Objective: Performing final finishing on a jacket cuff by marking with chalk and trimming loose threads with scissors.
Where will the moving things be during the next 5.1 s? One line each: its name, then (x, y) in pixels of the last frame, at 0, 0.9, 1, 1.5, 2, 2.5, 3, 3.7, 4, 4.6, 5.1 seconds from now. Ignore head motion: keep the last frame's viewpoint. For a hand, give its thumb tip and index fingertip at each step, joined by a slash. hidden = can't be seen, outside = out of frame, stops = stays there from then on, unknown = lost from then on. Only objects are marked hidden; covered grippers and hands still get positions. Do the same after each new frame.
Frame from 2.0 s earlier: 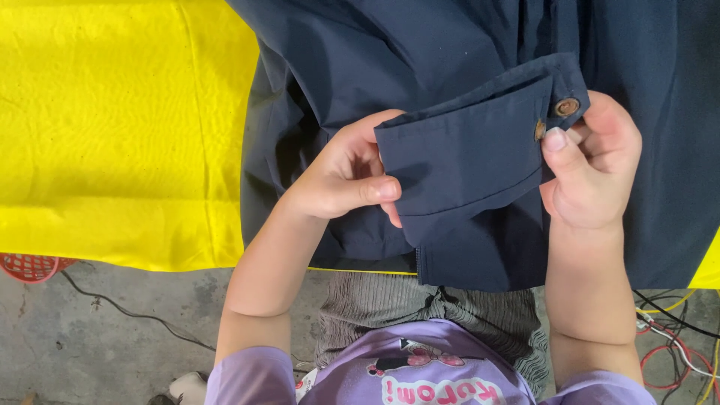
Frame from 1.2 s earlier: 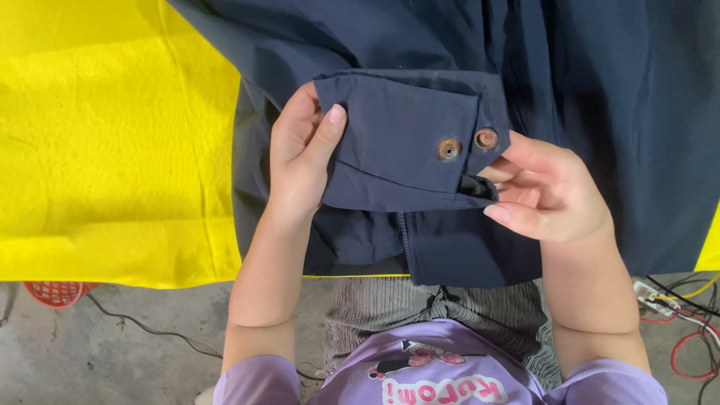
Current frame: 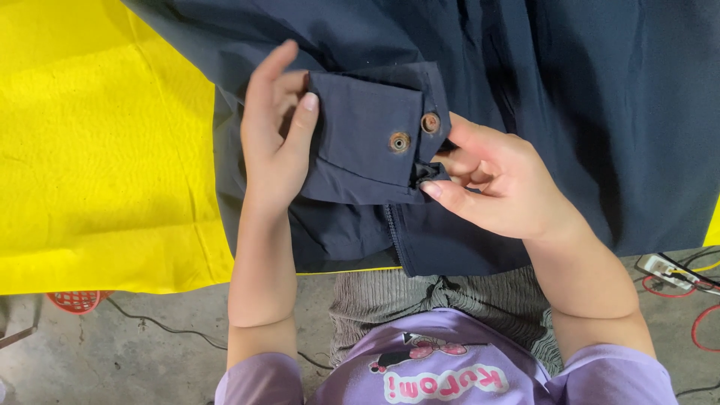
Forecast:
navy blue jacket: (433, 124) (430, 131) (425, 133) (422, 135) (435, 123) (438, 132) (436, 129) (432, 133) (438, 136) (435, 134) (431, 136)
left hand: (312, 98)/(293, 52) (291, 101)/(323, 97) (298, 113)/(320, 98) (319, 228)/(355, 194) (397, 199)/(390, 170) (430, 218)/(438, 201) (409, 194)/(413, 171) (389, 167)/(391, 159) (385, 173)/(342, 126) (367, 177)/(385, 164) (367, 200)/(347, 211)
right hand: (432, 186)/(419, 121) (434, 166)/(428, 97) (432, 165)/(428, 97) (441, 135)/(435, 126) (540, 142)/(559, 111) (521, 189)/(550, 206) (498, 134)/(500, 130) (502, 121)/(477, 84) (545, 99)/(527, 93) (495, 143)/(475, 130) (501, 170)/(465, 137)

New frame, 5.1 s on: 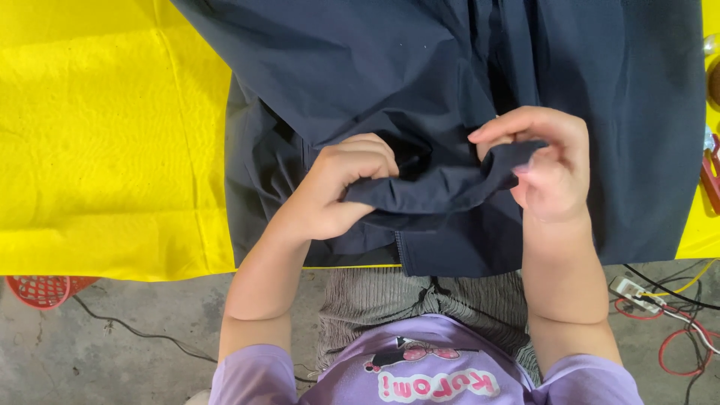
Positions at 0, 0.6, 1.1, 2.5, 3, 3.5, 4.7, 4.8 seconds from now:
left hand: (392, 182)/(369, 194) (386, 196)/(361, 201) (404, 204)/(403, 192) (364, 175)/(390, 179) (373, 177)/(392, 202) (369, 176)/(382, 157) (394, 179)/(385, 127) (388, 182)/(372, 121)
right hand: (512, 166)/(478, 136) (513, 127)/(519, 154) (536, 118)/(515, 119) (556, 93)/(538, 40) (535, 92)/(546, 36) (570, 80)/(564, 98) (464, 160)/(466, 146) (463, 161)/(463, 145)

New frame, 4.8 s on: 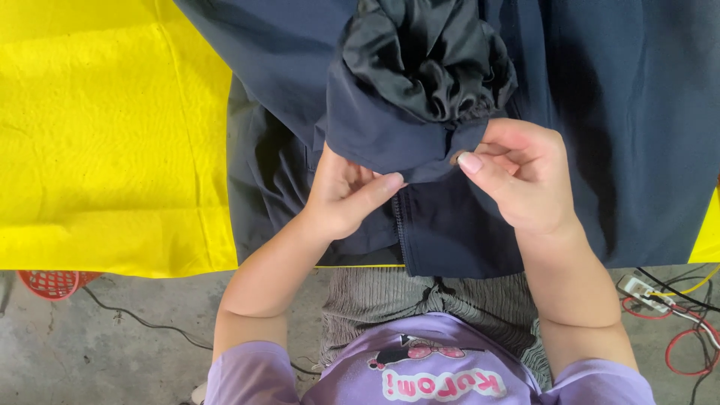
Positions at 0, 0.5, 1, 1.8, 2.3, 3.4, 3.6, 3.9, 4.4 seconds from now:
left hand: (391, 180)/(376, 118) (324, 162)/(365, 145) (364, 166)/(390, 166) (330, 171)/(393, 154) (306, 163)/(372, 169) (422, 175)/(429, 175) (419, 182)/(428, 181) (420, 185)/(423, 190) (389, 169)/(412, 147)
right hand: (470, 160)/(470, 143) (477, 200)/(480, 184) (511, 183)/(550, 157) (522, 141)/(593, 86) (543, 141)/(593, 79) (470, 179)/(494, 185) (491, 173)/(498, 184) (499, 167)/(505, 188) (545, 201)/(493, 135)

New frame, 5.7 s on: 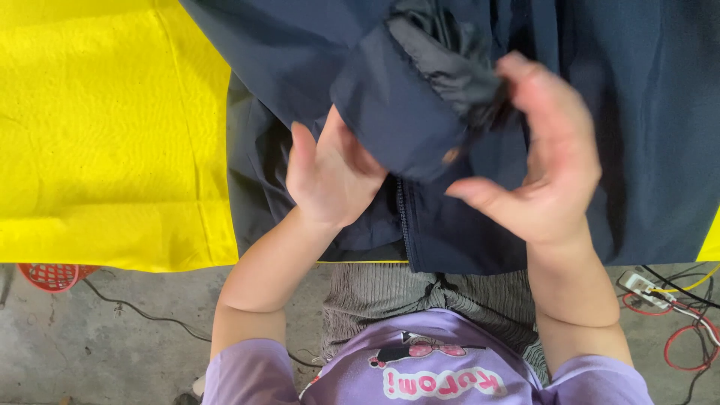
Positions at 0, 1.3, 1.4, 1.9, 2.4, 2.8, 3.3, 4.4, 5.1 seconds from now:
navy blue jacket: (450, 124) (507, 95) (509, 93) (505, 92) (501, 89) (483, 99) (464, 84) (471, 91) (466, 98)
small blue-grey chalk pad: hidden outside outside outside outside outside (450, 118) (414, 173) (508, 108)
left hand: (296, 127)/(369, 75) (308, 156)/(363, 57) (303, 152)/(361, 56) (300, 136)/(367, 57) (302, 135)/(364, 54) (308, 135)/(380, 73) (325, 136)/(358, 75) (324, 144)/(362, 63) (313, 134)/(368, 72)
right hand: (455, 192)/(522, 83) outside outside outside outside outside (467, 145)/(456, 127) (426, 189)/(405, 184) (535, 124)/(524, 108)

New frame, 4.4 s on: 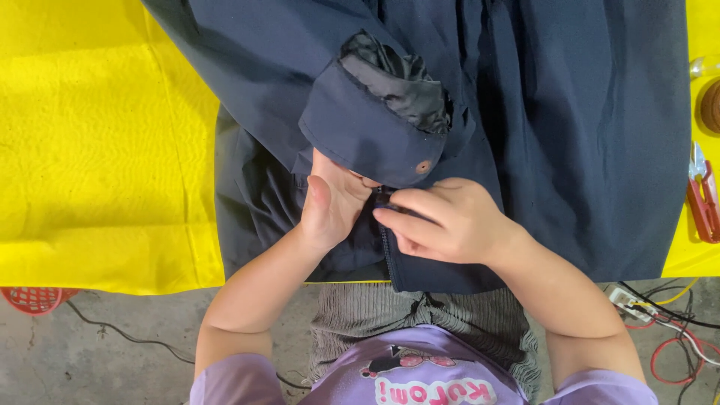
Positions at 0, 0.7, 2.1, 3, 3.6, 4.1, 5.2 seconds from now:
navy blue jacket: (439, 129) (436, 135) (426, 131) (425, 128) (436, 128) (426, 118) (423, 135)
small blue-grey chalk pad: (389, 204) (472, 146) (424, 160) (483, 128) (457, 155) (401, 141) (476, 161)
left hand: (304, 178)/(340, 103) (294, 169)/(347, 109) (281, 187)/(360, 104) (295, 196)/(369, 111) (288, 178)/(362, 109) (380, 261)/(421, 159) (418, 327)/(400, 258)
right hand: (401, 219)/(381, 214) (496, 160)/(486, 146) (436, 185)/(427, 183) (504, 142)/(487, 150) (476, 167)/(462, 176) (428, 166)/(405, 169) (498, 181)/(480, 179)

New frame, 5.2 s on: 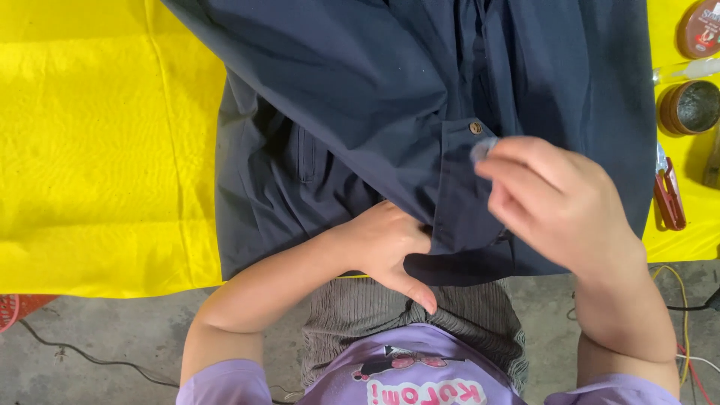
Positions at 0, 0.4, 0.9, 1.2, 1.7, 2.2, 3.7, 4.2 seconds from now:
navy blue jacket: (430, 129) (432, 128) (437, 126) (435, 129) (434, 132) (438, 135) (456, 116) (452, 115)
small blue-grey chalk pad: (483, 151) (467, 179) (460, 206) (480, 154) hidden hidden (490, 144) (461, 225)
left hand: (430, 311)/(407, 248) (423, 315)/(419, 260) (417, 309)/(429, 263) (418, 316)/(396, 252) (436, 268)/(414, 256) (431, 301)/(398, 256) (417, 279)/(422, 241) (401, 274)/(420, 235)
right hand: (503, 168)/(487, 166) (491, 176)/(468, 180) (490, 240)/(474, 235) (495, 168)/(483, 171) (446, 236)/(446, 231) (440, 225)/(444, 232) (475, 141)/(473, 142) (472, 246)/(471, 251)

